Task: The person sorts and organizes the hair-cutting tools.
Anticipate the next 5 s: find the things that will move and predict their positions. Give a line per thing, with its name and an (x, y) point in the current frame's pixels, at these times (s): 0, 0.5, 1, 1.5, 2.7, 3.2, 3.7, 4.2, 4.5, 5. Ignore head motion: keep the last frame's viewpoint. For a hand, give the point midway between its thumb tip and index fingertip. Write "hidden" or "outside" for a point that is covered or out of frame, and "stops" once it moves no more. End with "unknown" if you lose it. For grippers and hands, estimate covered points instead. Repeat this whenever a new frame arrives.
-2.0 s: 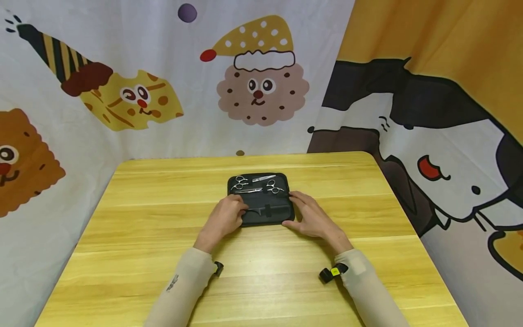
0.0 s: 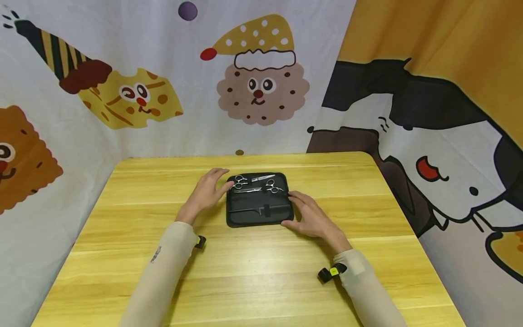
black zippered tool case: (260, 200) (259, 200) (260, 200) (260, 200) (260, 201) (259, 205) (260, 207) stops
left hand: (231, 176) (233, 172) (236, 176) (235, 174) (233, 179) (233, 188) (233, 194) (235, 205) (235, 210) (235, 219)

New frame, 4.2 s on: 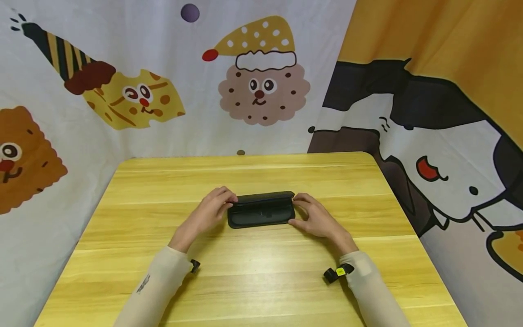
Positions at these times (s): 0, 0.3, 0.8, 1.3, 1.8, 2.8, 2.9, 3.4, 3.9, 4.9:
left hand: (236, 204) (236, 209) (236, 218) (238, 222) (246, 213) stops
right hand: (292, 212) (292, 213) (292, 213) (292, 213) (292, 213) (292, 213) (292, 213) (291, 214) (293, 213) (294, 194)

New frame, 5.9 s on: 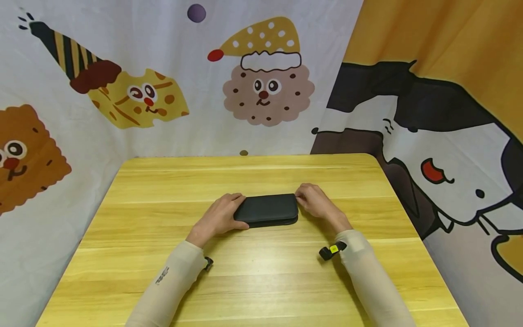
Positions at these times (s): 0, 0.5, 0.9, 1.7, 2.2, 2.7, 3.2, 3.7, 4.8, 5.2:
right hand: (298, 198) (298, 199) (299, 199) (304, 207) (304, 215) (302, 223) (296, 229) (290, 230) (271, 233) (265, 233)

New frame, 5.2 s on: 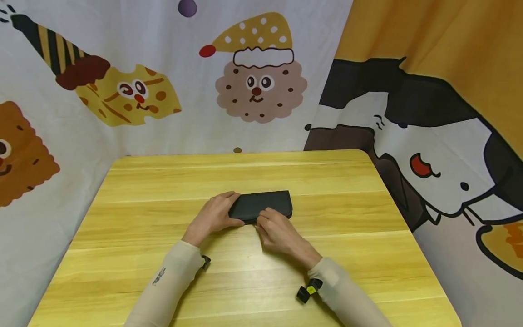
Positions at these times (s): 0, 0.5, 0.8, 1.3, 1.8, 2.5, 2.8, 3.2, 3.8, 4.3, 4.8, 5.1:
right hand: (259, 229) (254, 229) (254, 229) (256, 228) (264, 210) (268, 208) stops

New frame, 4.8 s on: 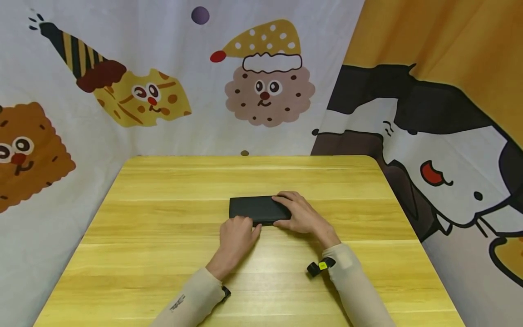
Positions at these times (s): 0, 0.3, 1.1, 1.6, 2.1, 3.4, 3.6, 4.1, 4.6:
left hand: (256, 233) (258, 232) (250, 232) (247, 232) (233, 232) (226, 221) (225, 219) (226, 214) unknown

